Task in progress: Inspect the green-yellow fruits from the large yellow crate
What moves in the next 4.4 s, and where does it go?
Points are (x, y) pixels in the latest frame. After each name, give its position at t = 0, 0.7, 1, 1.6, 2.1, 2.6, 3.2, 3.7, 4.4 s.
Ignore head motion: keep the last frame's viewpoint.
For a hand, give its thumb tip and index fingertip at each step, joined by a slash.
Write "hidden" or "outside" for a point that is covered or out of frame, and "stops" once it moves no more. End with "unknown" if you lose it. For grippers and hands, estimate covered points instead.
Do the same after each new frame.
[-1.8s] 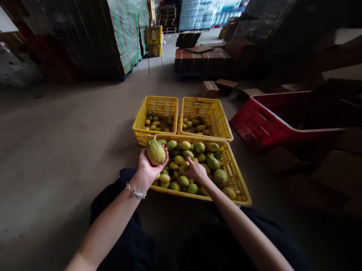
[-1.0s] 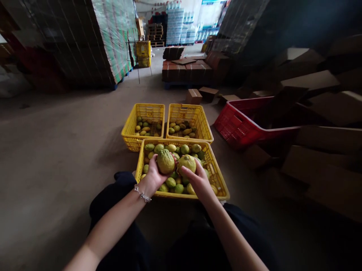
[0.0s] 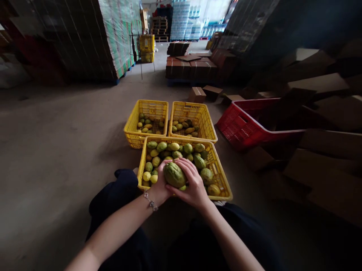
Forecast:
large bumpy green fruit: (174, 175) (191, 172) (194, 167) (193, 172) (194, 175) (191, 172) (189, 169) (188, 171) (193, 175)
smaller yellow fruit: (182, 161) (168, 158) (168, 158) (175, 167) (176, 168) (175, 165) (172, 161) (172, 162) (172, 165)
left hand: (170, 158)/(173, 163) (159, 148)/(165, 147) (162, 149)/(168, 149) (174, 152)/(175, 159) (175, 149)/(181, 162) (170, 142)/(180, 156) (168, 151)/(174, 151) (168, 153)/(173, 153) (169, 156)/(174, 154)
right hand: (166, 185)/(172, 162) (181, 177)/(196, 162) (182, 172)/(196, 158) (181, 176)/(196, 162) (184, 177)/(196, 166) (183, 176)/(194, 163) (190, 161)/(188, 160) (188, 165)/(187, 162) (194, 159)/(192, 162)

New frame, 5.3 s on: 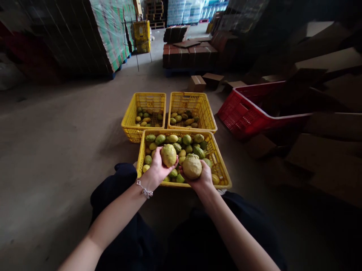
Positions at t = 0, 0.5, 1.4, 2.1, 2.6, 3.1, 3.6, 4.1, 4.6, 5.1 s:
right hand: (194, 159)/(190, 158) (193, 160)/(192, 158) (197, 159)/(193, 155) (203, 159)/(199, 157) (199, 159)/(196, 157) (198, 159)/(191, 155) (194, 160)/(190, 158) (196, 156)/(192, 155) (191, 157)/(187, 154) (193, 158)/(190, 156)

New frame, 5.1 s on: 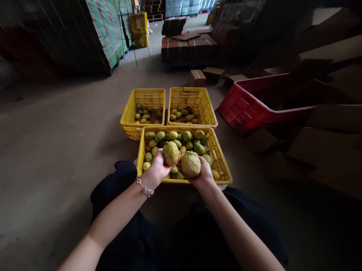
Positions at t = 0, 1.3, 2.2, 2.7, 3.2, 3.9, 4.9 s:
large bumpy green fruit: (191, 165) (193, 163) (190, 159) (196, 156) (194, 158) (202, 150) (209, 155)
smaller yellow fruit: (171, 153) (169, 155) (167, 150) (168, 147) (171, 149) (179, 141) (189, 152)
left hand: (165, 148)/(170, 143) (163, 148)/(172, 144) (160, 141)/(167, 141) (164, 142)/(176, 145) (166, 143)/(178, 148) (186, 149)/(178, 130) (188, 158)/(199, 142)
right hand: (193, 155)/(190, 153) (196, 157)/(193, 153) (196, 153)/(191, 150) (199, 147)/(193, 148) (196, 149)/(189, 151) (189, 153)/(202, 140) (197, 158)/(208, 144)

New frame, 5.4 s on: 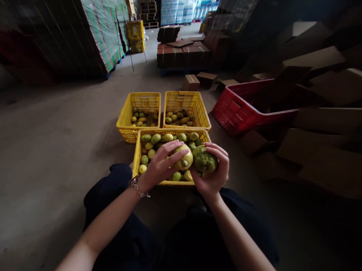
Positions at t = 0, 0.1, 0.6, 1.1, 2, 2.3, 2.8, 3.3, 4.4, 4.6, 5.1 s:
large bumpy green fruit: (205, 160) (207, 157) (200, 152) (191, 159) (191, 161) (190, 162) (191, 163) (192, 165) (192, 162) (191, 162) (188, 162)
smaller yellow fruit: (183, 157) (184, 157) (177, 147) (173, 151) (168, 151) (166, 154) (162, 153) (162, 154) (161, 152) (161, 152) (165, 154)
left hand: (182, 163)/(191, 150) (188, 167)/(188, 145) (175, 143)/(174, 138) (173, 142)/(175, 143) (163, 143)/(171, 144) (161, 144)/(169, 145) (157, 144)/(165, 146) (157, 145)/(163, 143) (156, 138)/(161, 144) (157, 139)/(164, 143) (161, 142)/(168, 145)
right hand: (190, 164)/(207, 150) (193, 161)/(213, 149) (207, 144)/(196, 143) (197, 147)/(194, 148) (194, 154)/(188, 153) (195, 157)/(190, 154) (196, 156)/(191, 153) (198, 157)/(192, 153) (195, 156)/(191, 152) (194, 155)/(193, 152) (191, 156)/(188, 153)

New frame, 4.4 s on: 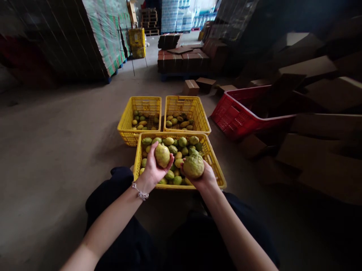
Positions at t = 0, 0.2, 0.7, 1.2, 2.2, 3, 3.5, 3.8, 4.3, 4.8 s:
smaller yellow fruit: (162, 156) (162, 155) (166, 157) (166, 158) (170, 160) (176, 157) (172, 154) (172, 154) (170, 154) (168, 154)
left hand: (157, 142)/(163, 148) (158, 143)/(165, 147) (162, 146)/(169, 148) (160, 149)/(166, 149) (165, 150)/(173, 151) (174, 145)/(180, 146) (168, 144)/(175, 144) (168, 145)/(172, 145) (170, 146)/(169, 145) (170, 149)/(166, 141)

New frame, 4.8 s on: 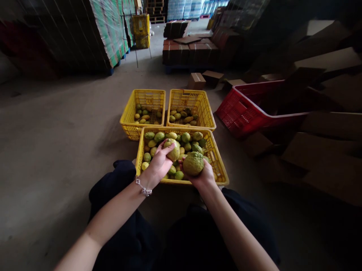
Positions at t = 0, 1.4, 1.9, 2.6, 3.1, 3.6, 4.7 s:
large bumpy green fruit: (193, 163) (197, 163) (191, 165) (188, 158) (191, 157) (201, 153) (205, 165)
smaller yellow fruit: (172, 149) (176, 151) (171, 154) (167, 150) (171, 144) (171, 143) (183, 157)
left hand: (174, 144)/(170, 136) (172, 142)/(184, 143) (169, 142)/(176, 144) (162, 139)/(170, 139) (169, 135)/(176, 137) (184, 152)/(173, 135) (186, 162)/(188, 148)
right hand: (197, 158)/(191, 154) (202, 155)/(196, 151) (194, 154)/(189, 153) (184, 156)/(184, 149) (186, 156)/(189, 147) (189, 156)/(199, 148) (188, 165)/(204, 154)

